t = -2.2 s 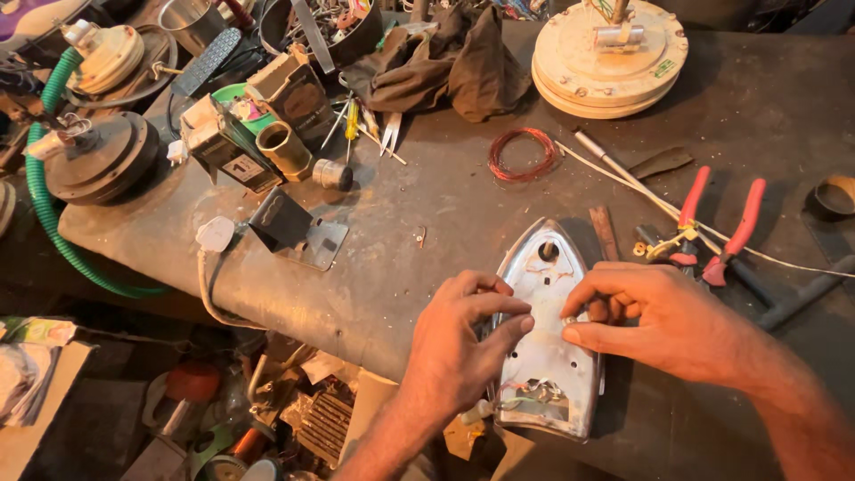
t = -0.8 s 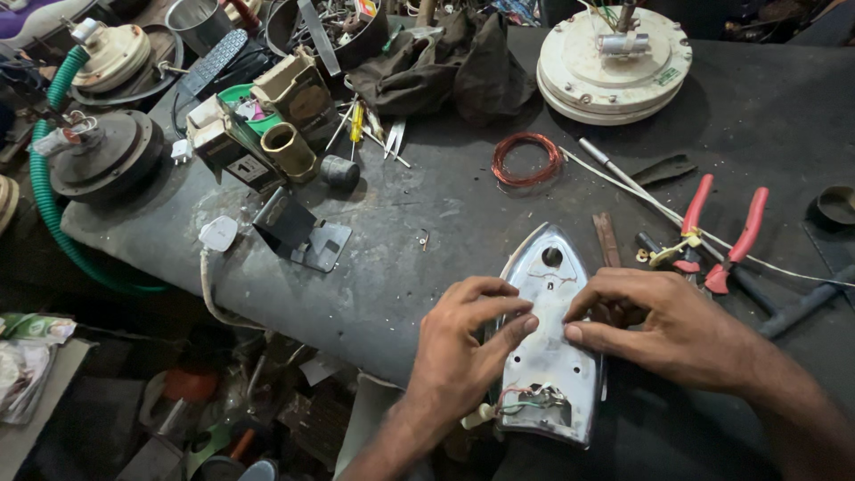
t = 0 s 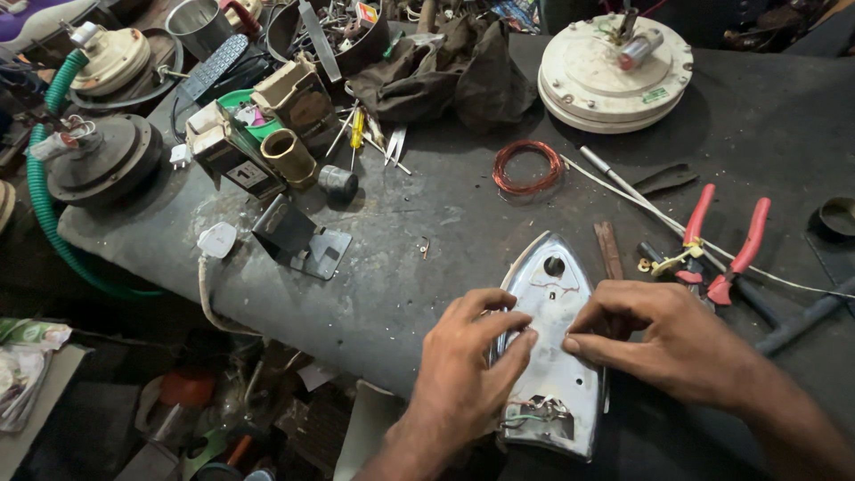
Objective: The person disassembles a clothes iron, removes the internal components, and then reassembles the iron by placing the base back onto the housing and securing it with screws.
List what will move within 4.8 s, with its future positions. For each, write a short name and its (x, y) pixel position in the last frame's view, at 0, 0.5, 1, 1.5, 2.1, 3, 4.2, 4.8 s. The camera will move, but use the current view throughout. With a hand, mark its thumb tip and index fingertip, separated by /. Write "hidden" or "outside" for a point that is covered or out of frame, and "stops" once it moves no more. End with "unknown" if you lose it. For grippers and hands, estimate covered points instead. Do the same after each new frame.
left hand: (528, 340)/(521, 321) (528, 341)/(527, 320) (536, 340)/(523, 317) (537, 330)/(530, 307) (518, 321)/(505, 304) (524, 342)/(521, 315) (523, 342)/(517, 314) (523, 340)/(528, 321)
right hand: (569, 350)/(569, 340) (571, 351)/(571, 339) (568, 353)/(566, 333) (592, 352)/(590, 329) (583, 345)/(576, 322) (571, 350)/(576, 330) (581, 350)/(573, 331) (576, 355)/(586, 339)

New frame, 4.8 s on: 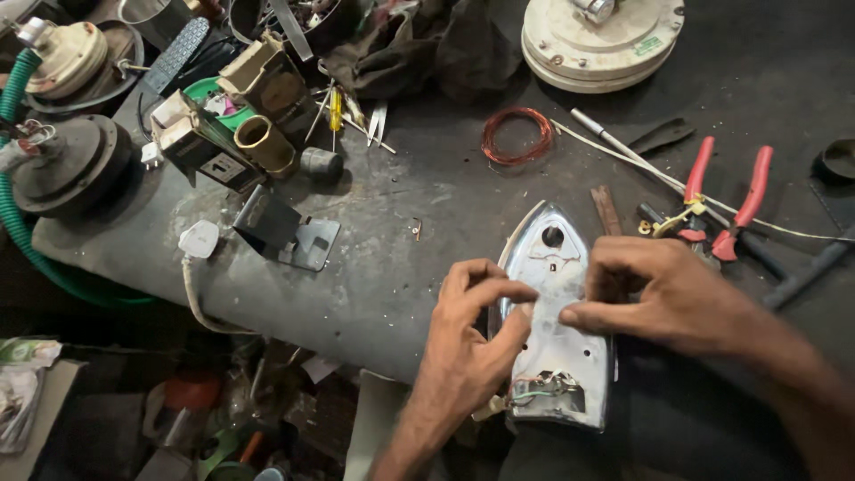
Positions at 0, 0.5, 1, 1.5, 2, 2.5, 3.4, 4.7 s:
yellow tester screwdriver with red cap: (335, 112) (335, 112) (335, 112) (335, 112) (335, 112) (335, 112) hidden (530, 202)
small silver screw: (572, 306) (576, 302) (571, 299) (588, 296) (594, 295) (593, 300) (583, 293) (596, 273)
small silver screw: (530, 303) (530, 299) (529, 298) (531, 297) (534, 296) (533, 298) (536, 293) (535, 276)
left hand: (523, 313)/(527, 293) (530, 313)/(523, 294) (526, 308)/(517, 288) (522, 310)/(521, 289) (524, 308)/(525, 289) (527, 307)/(524, 290) (531, 303)/(534, 285) (485, 263)/(489, 260)
right hand: (577, 323)/(586, 307) (574, 315)/(577, 301) (576, 320)/(583, 299) (577, 313)/(576, 297) (577, 313)/(583, 296) (581, 313)/(575, 295) (574, 307)/(580, 290) (622, 224)/(639, 120)

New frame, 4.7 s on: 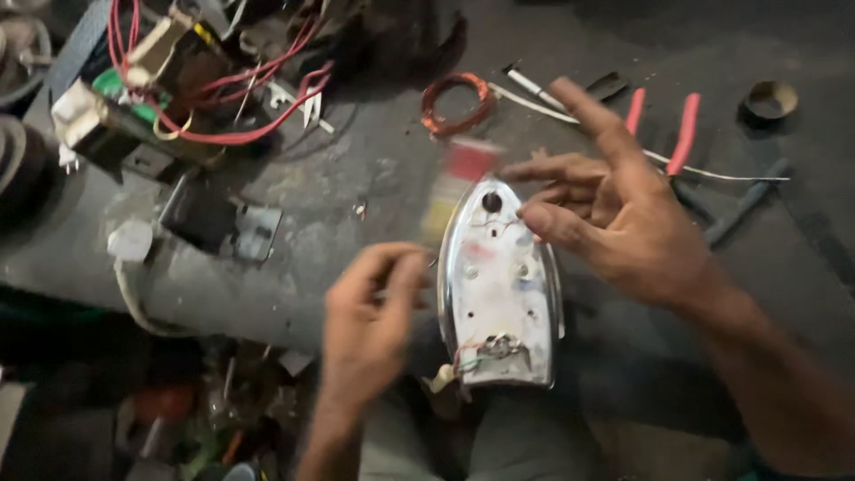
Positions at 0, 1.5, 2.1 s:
yellow tester screwdriver with red cap: (452, 198) (520, 222) hidden
left hand: (419, 262)/(425, 257) (472, 287)/(513, 259) (464, 272)/(481, 258)
right hand: (540, 218)/(558, 102) (535, 250)/(527, 196) (486, 261)/(465, 216)

